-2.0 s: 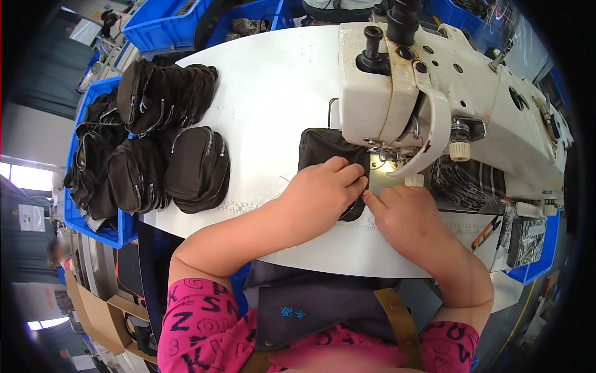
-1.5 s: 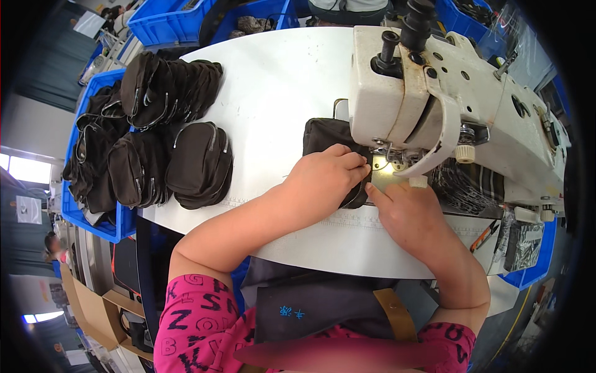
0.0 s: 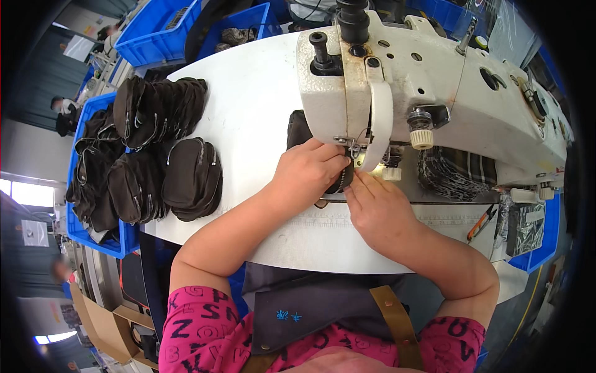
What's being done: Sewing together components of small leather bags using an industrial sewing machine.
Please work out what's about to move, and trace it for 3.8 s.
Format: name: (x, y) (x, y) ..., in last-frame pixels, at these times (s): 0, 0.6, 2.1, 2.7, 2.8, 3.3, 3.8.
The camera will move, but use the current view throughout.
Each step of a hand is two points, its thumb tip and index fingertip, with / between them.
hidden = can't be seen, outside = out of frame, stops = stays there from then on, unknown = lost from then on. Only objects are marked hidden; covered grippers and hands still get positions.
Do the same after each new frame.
dark brown zippered pouch: (319, 151) (320, 150) (318, 146) (318, 146) (318, 145) (316, 141) (313, 139)
left hand: (334, 172)/(344, 162) (339, 173)/(347, 160) (336, 175)/(342, 163) (340, 184)/(351, 170) (339, 184)/(351, 171) (338, 178)/(351, 160) (335, 176)/(345, 165)
right hand: (358, 205)/(351, 183) (362, 208)/(353, 183) (358, 204)/(347, 178) (362, 207)/(350, 183) (362, 207)/(350, 183) (366, 197)/(354, 173) (365, 197)/(351, 168)

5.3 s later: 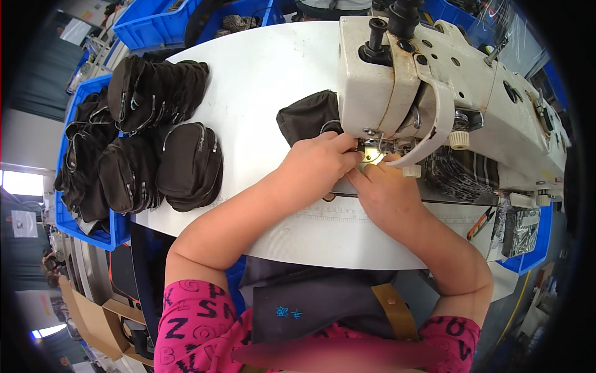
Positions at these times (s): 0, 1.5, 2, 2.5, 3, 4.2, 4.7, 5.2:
dark brown zippered pouch: (317, 131) (311, 128) (309, 141) (307, 146) (309, 143) (311, 152) (314, 156) (313, 158)
left hand: (341, 172)/(354, 157) (338, 167)/(350, 153) (344, 180)/(356, 154) (338, 183)/(360, 154) (329, 182)/(357, 162) (335, 185)/(340, 178) (339, 189)/(348, 178) (346, 191)/(351, 183)
right hand: (366, 187)/(352, 169) (370, 189)/(358, 162) (376, 180)/(360, 155) (368, 191)/(357, 173) (354, 203)/(342, 181) (354, 219)/(347, 193) (360, 221)/(353, 197) (363, 219)/(357, 200)

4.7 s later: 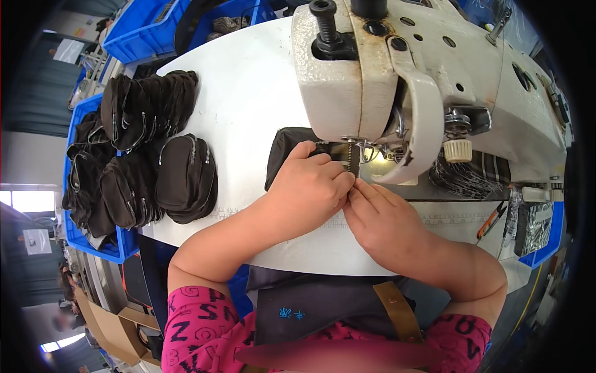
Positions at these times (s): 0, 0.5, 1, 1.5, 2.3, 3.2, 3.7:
dark brown zippered pouch: (307, 159) (306, 161) (309, 148) (307, 141) (308, 143) (308, 136) (306, 135)
left hand: (337, 192)/(346, 180) (344, 195)/(348, 186) (345, 182)/(348, 168) (344, 176)/(346, 163) (342, 178)/(347, 165) (341, 168)/(349, 149) (330, 151)/(337, 139)
right hand: (360, 225)/(352, 201) (363, 224)/(355, 203) (363, 204)/(359, 190) (364, 205)/(356, 183) (364, 209)/(355, 183) (362, 197)/(357, 174) (364, 197)/(354, 177)

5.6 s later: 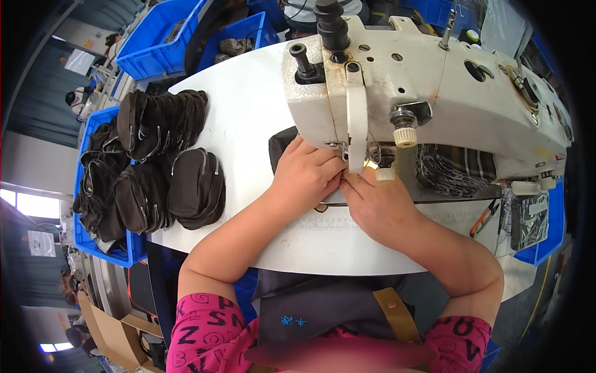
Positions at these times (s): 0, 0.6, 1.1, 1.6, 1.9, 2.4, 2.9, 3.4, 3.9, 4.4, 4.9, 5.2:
dark brown zippered pouch: (305, 153) (304, 151) (303, 156) (303, 160) (302, 159) (303, 168) (307, 173) (315, 179) (320, 177) (323, 182) (324, 171) (322, 165)
left hand: (335, 175)/(342, 166) (333, 179)/(339, 171) (337, 181)/(344, 169) (338, 178)/(343, 164) (336, 179)/(341, 165) (338, 178)/(342, 159) (333, 183)/(341, 167) (341, 186)/(345, 167) (325, 212)/(335, 191) (338, 221)/(337, 165) (339, 211)/(337, 155) (338, 203)/(336, 149)
right hand: (358, 204)/(346, 181) (359, 205)/(350, 185) (362, 198)/(355, 184) (367, 198)/(357, 179) (365, 197)/(355, 177) (365, 194)/(355, 176) (357, 213)/(345, 197) (364, 215)/(357, 206) (364, 208)/(357, 196) (360, 211)/(354, 203) (357, 204)/(353, 192) (352, 208)/(348, 185)

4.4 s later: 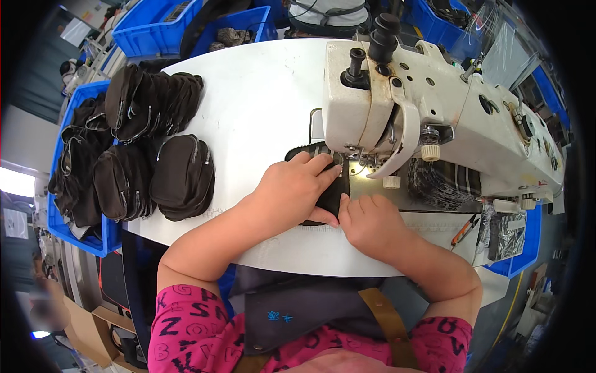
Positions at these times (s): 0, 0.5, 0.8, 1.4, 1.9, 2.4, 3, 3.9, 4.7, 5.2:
dark brown zippered pouch: (319, 183) (319, 172) (318, 166) (315, 155) (325, 151) (188, 108) (68, 160) hidden hidden hidden
plaid fabric panel: (452, 177) (452, 177) (452, 177) (452, 177) (452, 177) (452, 177) (452, 177) (454, 172) (411, 213) (296, 190)
left hand: (330, 223)/(334, 167) (331, 213)/(334, 157) (330, 205)/(334, 152) (330, 145)/(334, 133) (339, 150)/(318, 136) (149, 97)/(153, 99) (68, 144)/(57, 145) (198, 175)/(182, 172) (124, 294)/(147, 271) unknown
right hand: (351, 214)/(347, 206) (349, 207)/(347, 196) (344, 211)/(341, 188) (340, 209)/(341, 178) (346, 193)/(348, 169) (346, 186)/(345, 168) (357, 194)/(354, 178) (436, 169)/(438, 159) (392, 227)/(395, 220) (305, 201)/(298, 183)

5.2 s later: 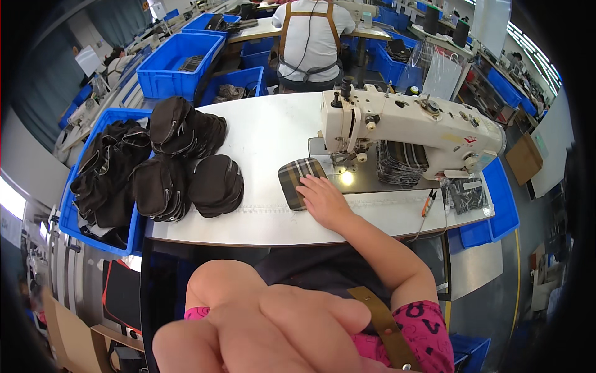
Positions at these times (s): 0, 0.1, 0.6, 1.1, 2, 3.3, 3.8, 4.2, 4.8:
dark brown zippered pouch: (215, 181) (215, 181) (215, 181) (213, 178) (290, 265) (309, 263) (304, 236) (295, 202) (303, 198)
plaid fabric panel: (303, 183) (300, 181) (291, 189) (300, 182) (300, 182) (300, 182) (304, 180) (309, 189) hidden
right hand: (306, 201)/(300, 188) (303, 199)/(297, 186) (281, 178)/(278, 168) (221, 166)/(232, 164) (304, 240)/(304, 250) (321, 256)/(327, 256) (325, 193)/(323, 181) (327, 213)/(320, 189) (333, 218)/(327, 199)

